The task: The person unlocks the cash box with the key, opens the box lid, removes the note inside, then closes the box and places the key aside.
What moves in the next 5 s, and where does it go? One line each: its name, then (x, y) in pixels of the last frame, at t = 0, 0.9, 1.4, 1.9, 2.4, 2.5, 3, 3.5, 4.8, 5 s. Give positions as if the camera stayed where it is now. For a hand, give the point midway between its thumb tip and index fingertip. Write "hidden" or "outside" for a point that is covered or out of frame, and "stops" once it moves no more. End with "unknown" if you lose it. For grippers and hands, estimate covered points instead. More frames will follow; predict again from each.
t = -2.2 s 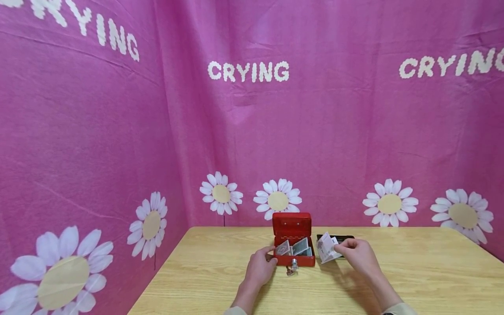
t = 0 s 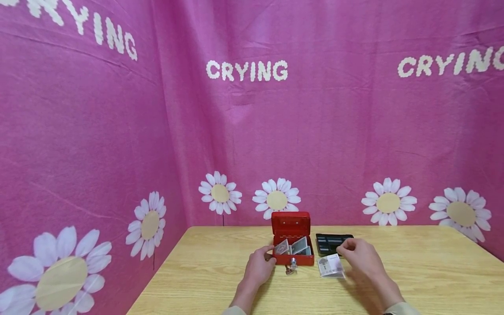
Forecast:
right hand: (338, 247) (321, 242) (316, 241) (314, 241) (310, 243) (309, 243) (308, 245) (308, 245) stops

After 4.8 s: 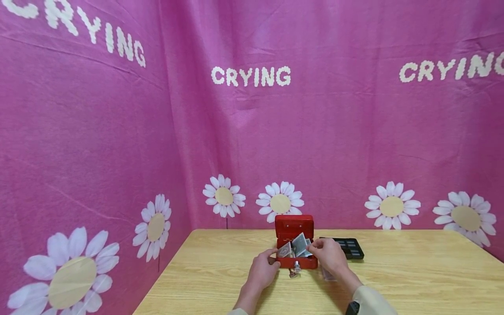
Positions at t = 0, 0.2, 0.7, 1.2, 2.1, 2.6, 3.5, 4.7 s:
green folded banknote: (302, 245) (302, 244) (305, 242) (307, 240) (322, 242) (330, 246) (342, 247) (354, 254)
right hand: (309, 246) (309, 244) (311, 242) (312, 241) (327, 242) (335, 244) (348, 245) (361, 252)

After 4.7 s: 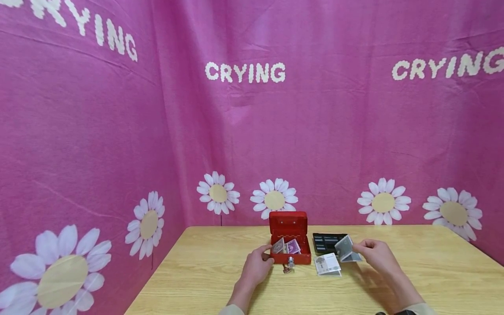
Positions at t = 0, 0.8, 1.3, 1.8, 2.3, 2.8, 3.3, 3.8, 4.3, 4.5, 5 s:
green folded banknote: (346, 249) (349, 260) stops
right hand: (353, 247) (357, 257) (358, 255) (360, 255) (361, 247) (349, 241) (341, 239) (333, 241) (323, 243) (322, 244) (311, 247)

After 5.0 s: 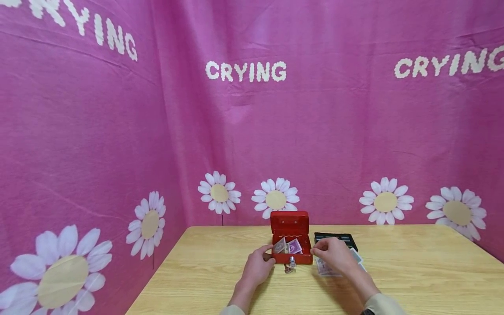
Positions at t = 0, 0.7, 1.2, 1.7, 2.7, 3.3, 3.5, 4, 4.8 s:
brown folded banknote: (280, 246) (280, 246) (280, 246) (280, 246) (280, 245) (279, 244) (280, 242) (280, 242) (288, 239)
right hand: (312, 247) (301, 243) (297, 242) (293, 243) (287, 241) (286, 241) (287, 240) (288, 239) (296, 237)

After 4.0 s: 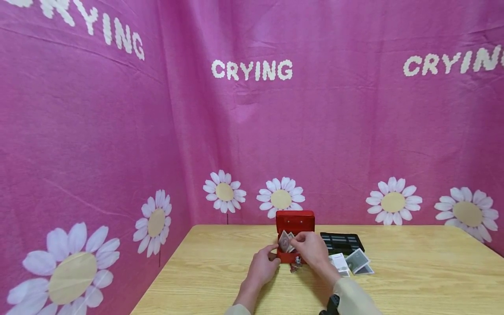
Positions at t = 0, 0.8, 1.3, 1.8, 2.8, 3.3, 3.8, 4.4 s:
brown folded banknote: (286, 242) (294, 239) (298, 240) (307, 243) (327, 257) (332, 270) (334, 280) (340, 284)
right hand: (294, 239) (302, 237) (306, 238) (315, 240) (335, 253) (340, 261) (342, 269) (351, 272)

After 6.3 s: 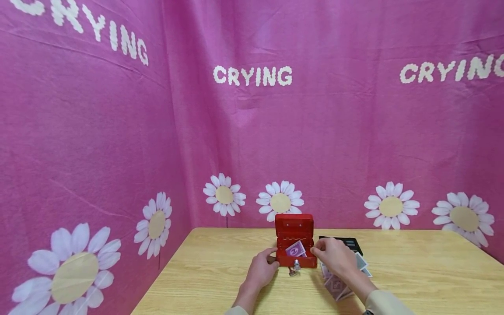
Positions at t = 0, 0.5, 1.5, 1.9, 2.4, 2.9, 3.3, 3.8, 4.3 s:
purple folded banknote: (296, 250) (296, 250) (295, 250) (296, 250) (294, 250) (293, 248) (294, 248) (299, 243) (303, 242)

